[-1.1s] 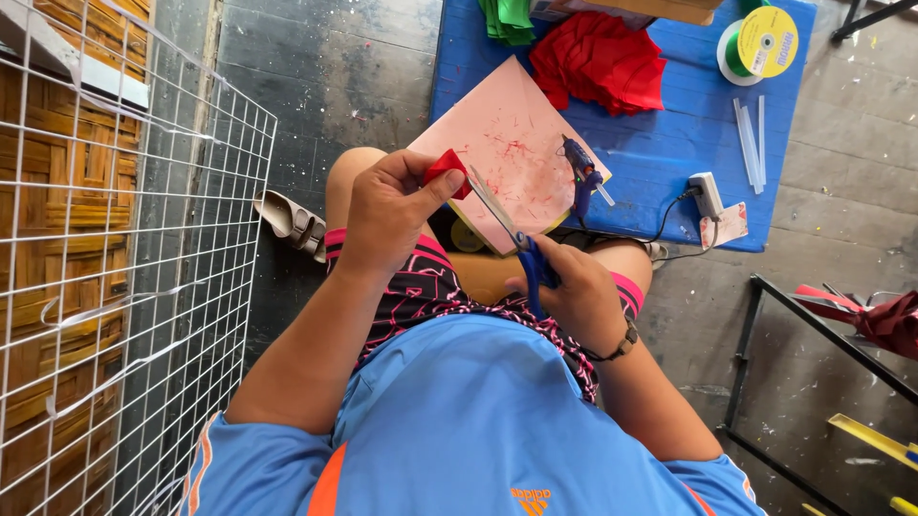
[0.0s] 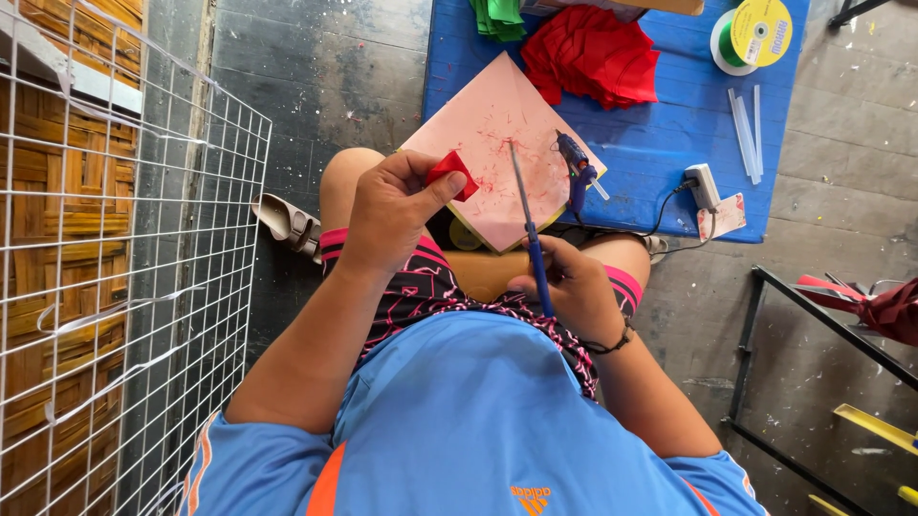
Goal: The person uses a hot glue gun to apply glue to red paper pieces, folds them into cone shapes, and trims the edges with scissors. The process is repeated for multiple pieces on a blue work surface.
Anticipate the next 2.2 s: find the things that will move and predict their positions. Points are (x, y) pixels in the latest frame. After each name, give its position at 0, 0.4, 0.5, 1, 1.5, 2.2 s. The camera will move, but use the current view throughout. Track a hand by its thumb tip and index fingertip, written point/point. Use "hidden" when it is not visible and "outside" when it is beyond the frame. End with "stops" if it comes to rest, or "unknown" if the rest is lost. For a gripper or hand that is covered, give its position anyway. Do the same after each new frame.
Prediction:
blue-handled scissors: (531, 229) (511, 239) (507, 236) (504, 230) (517, 221) (520, 220)
folded red paper piece: (453, 173) (470, 188) (478, 191) (482, 193) stops
left hand: (466, 175)/(452, 166) (485, 189)/(473, 181) (490, 193)/(478, 185) (493, 198)/(480, 188) (496, 193)/(482, 186) (500, 195)/(485, 181)
right hand: (510, 288)/(524, 245) (499, 312)/(496, 245) (495, 309)/(491, 243) (490, 305)/(490, 244) (486, 280)/(494, 236) (495, 283)/(506, 223)

